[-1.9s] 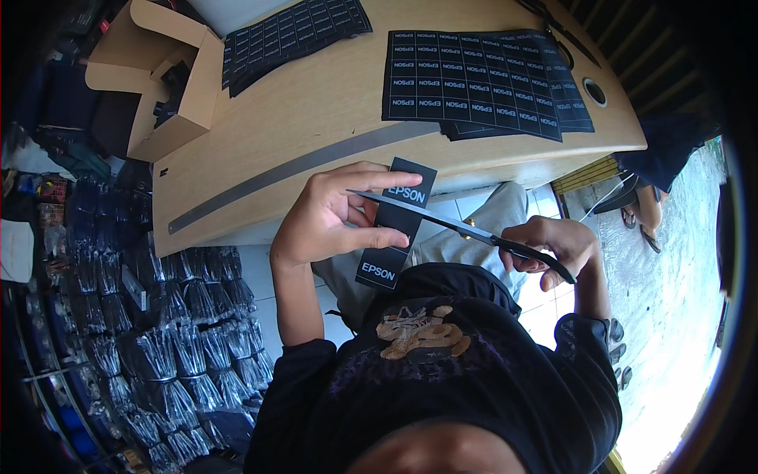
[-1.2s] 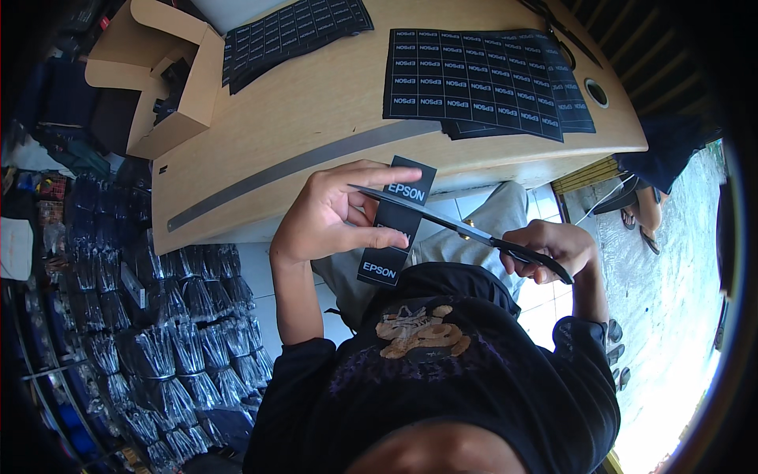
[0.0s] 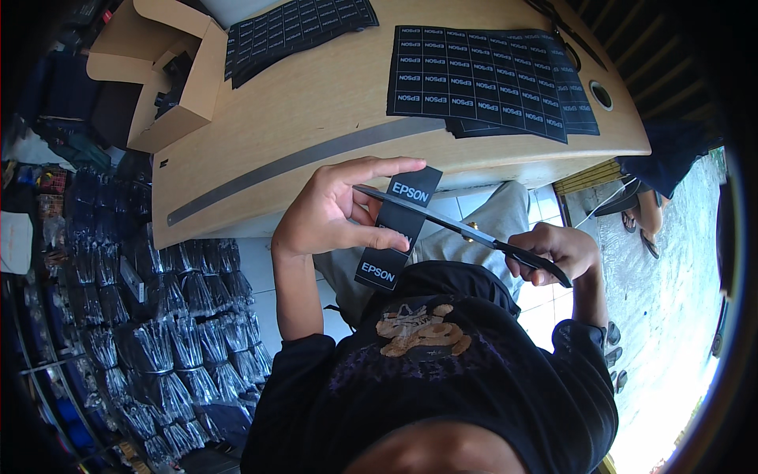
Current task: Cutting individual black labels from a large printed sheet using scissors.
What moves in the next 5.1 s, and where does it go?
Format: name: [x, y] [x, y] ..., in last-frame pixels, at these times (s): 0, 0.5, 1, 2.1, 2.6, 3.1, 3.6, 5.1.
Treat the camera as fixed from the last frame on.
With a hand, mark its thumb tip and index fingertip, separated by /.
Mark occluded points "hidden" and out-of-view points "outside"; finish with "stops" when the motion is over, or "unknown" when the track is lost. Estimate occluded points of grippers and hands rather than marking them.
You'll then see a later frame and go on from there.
large black-handled scissors: [482, 237] [493, 220] [500, 218] [485, 121] [536, 90] [535, 95] [517, 209] [473, 238]
black EPSON label strip: [390, 248] [345, 212] [189, 100] [300, 97] [435, 169] [428, 176] [369, 180] [383, 224]
small black EPSON label: [413, 186] [355, 146] [170, 85] hidden hidden hidden hidden hidden
left hand: [401, 247]/[415, 162] [358, 201]/[354, 126] [181, 89]/[160, 78] [297, 84]/[291, 72] [433, 178]/[429, 135] [435, 192]/[440, 158] [387, 206]/[378, 140] [388, 252]/[406, 184]
right hand: [537, 291]/[521, 277] [542, 282]/[531, 266] [536, 280]/[525, 265] [491, 233]/[470, 185] [467, 151]/[494, 128] [462, 160]/[490, 137] [550, 317]/[533, 256] [549, 315]/[524, 280]

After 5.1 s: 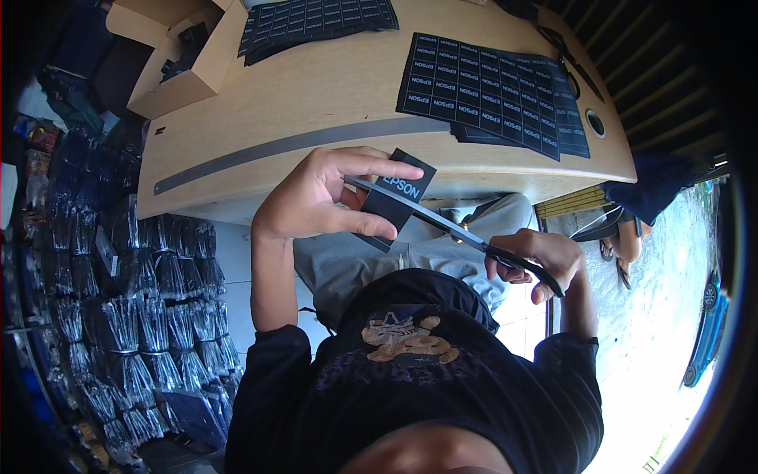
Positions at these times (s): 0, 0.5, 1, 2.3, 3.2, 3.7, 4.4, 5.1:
large black-handled scissors: [468, 237] [463, 228] [462, 222] [497, 208] [492, 191] [492, 197] [486, 187] [532, 190]
black EPSON label strip: [390, 209] [384, 198] [385, 189] [341, 154] [186, 49] [188, 64] hidden hidden
small black EPSON label: [406, 177] [400, 165] [400, 159] [350, 97] [181, 38] hidden hidden hidden
large black EPSON label sheet: [483, 90] [483, 90] [483, 90] [483, 90] [483, 90] [483, 90] [483, 90] [441, 69]
left hand: [390, 238]/[416, 173] [386, 227]/[409, 162] [385, 219]/[410, 153] [354, 160]/[355, 91] [182, 39]/[182, 33] [188, 68]/[183, 57] [392, 106]/[397, 76] [453, 131]/[422, 77]
right hand: [540, 312]/[512, 282] [532, 284]/[515, 276] [526, 272]/[507, 270] [547, 277]/[516, 260] [529, 244]/[498, 244] [521, 253]/[496, 248] [500, 252]/[468, 240] [536, 250]/[508, 230]

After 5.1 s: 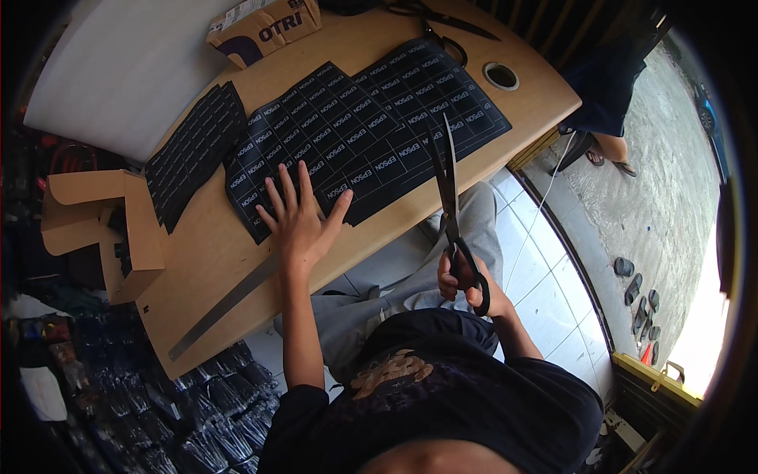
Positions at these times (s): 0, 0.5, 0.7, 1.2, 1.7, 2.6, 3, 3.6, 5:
large black-handled scissors: [451, 223] [457, 218] [450, 222] [444, 223] [444, 225] [444, 229] [445, 229] [440, 222] [418, 214]
right hand: [472, 298]/[449, 270] [474, 285]/[454, 261] [467, 291]/[450, 265] [461, 290]/[446, 267] [460, 288]/[444, 267] [460, 292]/[446, 271] [460, 290]/[445, 269] [444, 288]/[440, 268] [440, 234]/[433, 257]

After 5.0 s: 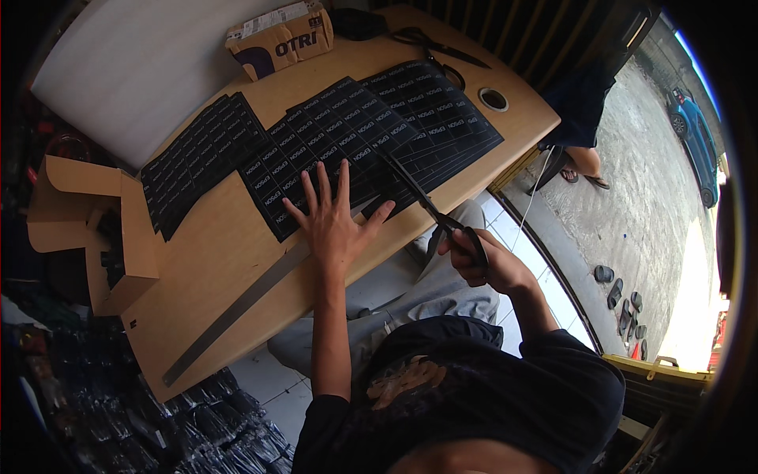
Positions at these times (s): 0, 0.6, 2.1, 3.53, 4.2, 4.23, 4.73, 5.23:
large black-handled scissors: [436, 213] [449, 216] [453, 231] [472, 259] [476, 256] [476, 255] [472, 254] [478, 227]
large black EPSON label sheet: hidden [319, 151] [317, 153] [318, 153] [317, 155] [317, 154] [324, 139] [359, 176]
right hand: [458, 229]/[449, 254] [477, 235]/[462, 262] [485, 251]/[469, 277] [508, 278]/[489, 302] [513, 274]/[492, 299] [512, 273]/[492, 299] [510, 277]/[489, 300] [515, 258]/[491, 277]

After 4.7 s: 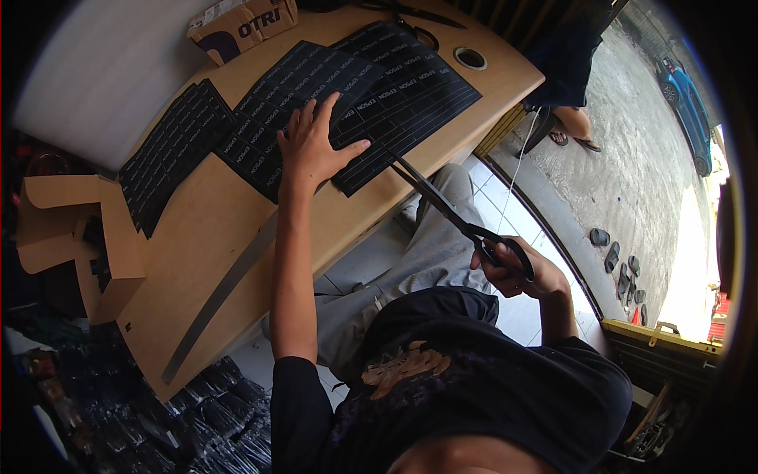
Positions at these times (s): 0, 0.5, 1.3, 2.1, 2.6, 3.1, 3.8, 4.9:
large black-handled scissors: [456, 219] [461, 189] [454, 196] [464, 280] [442, 275] [431, 266] stops
large black EPSON label sheet: [294, 113] [330, 146] [293, 209] [313, 214] [316, 209] [327, 216] stops
left hand: [359, 138]/[339, 104] [384, 199]/[362, 161] [376, 282]/[364, 277] [382, 236]/[398, 239] [371, 230]/[388, 237] [389, 235]/[394, 238] stops
right hand: [499, 241]/[479, 268] [504, 220]/[479, 243] [450, 267]/[461, 245] [497, 323]/[489, 314] [476, 324]/[461, 312] [465, 316]/[448, 306] [464, 315]/[444, 306] [467, 309]/[447, 304]

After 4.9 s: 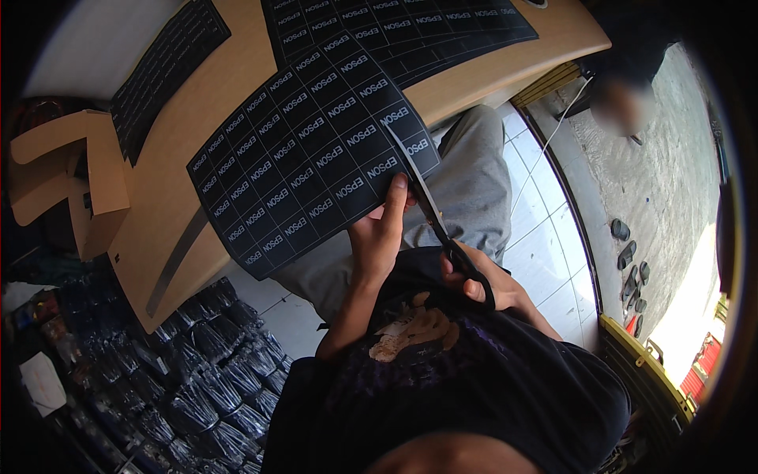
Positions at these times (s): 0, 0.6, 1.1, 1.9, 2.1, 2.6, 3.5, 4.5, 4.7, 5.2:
large black-handled scissors: [436, 220] [436, 221] [435, 220] [432, 221] [432, 220] [429, 214] [427, 210] [425, 209] [425, 199] [423, 194]
large black EPSON label sheet: [314, 150] [315, 150] [313, 149] [312, 150] [312, 148] [318, 161] [318, 160] [316, 163] stops
left hand: [399, 179]/[400, 176] [399, 178]/[403, 177] [398, 178]/[403, 178] [401, 179]/[405, 179] [391, 171]/[396, 172] [392, 181]/[397, 177] [392, 183]/[396, 175] [394, 187]/[394, 178] [399, 195]/[396, 186] [399, 198]/[399, 191]
right hand: [472, 291]/[451, 270] [470, 287]/[455, 272] [464, 285]/[453, 274] [453, 276]/[448, 276] [455, 275]/[447, 274] [458, 277]/[438, 265] [444, 264]/[438, 265] [440, 262]/[433, 263] [447, 259]/[433, 256] [436, 249]/[429, 249]

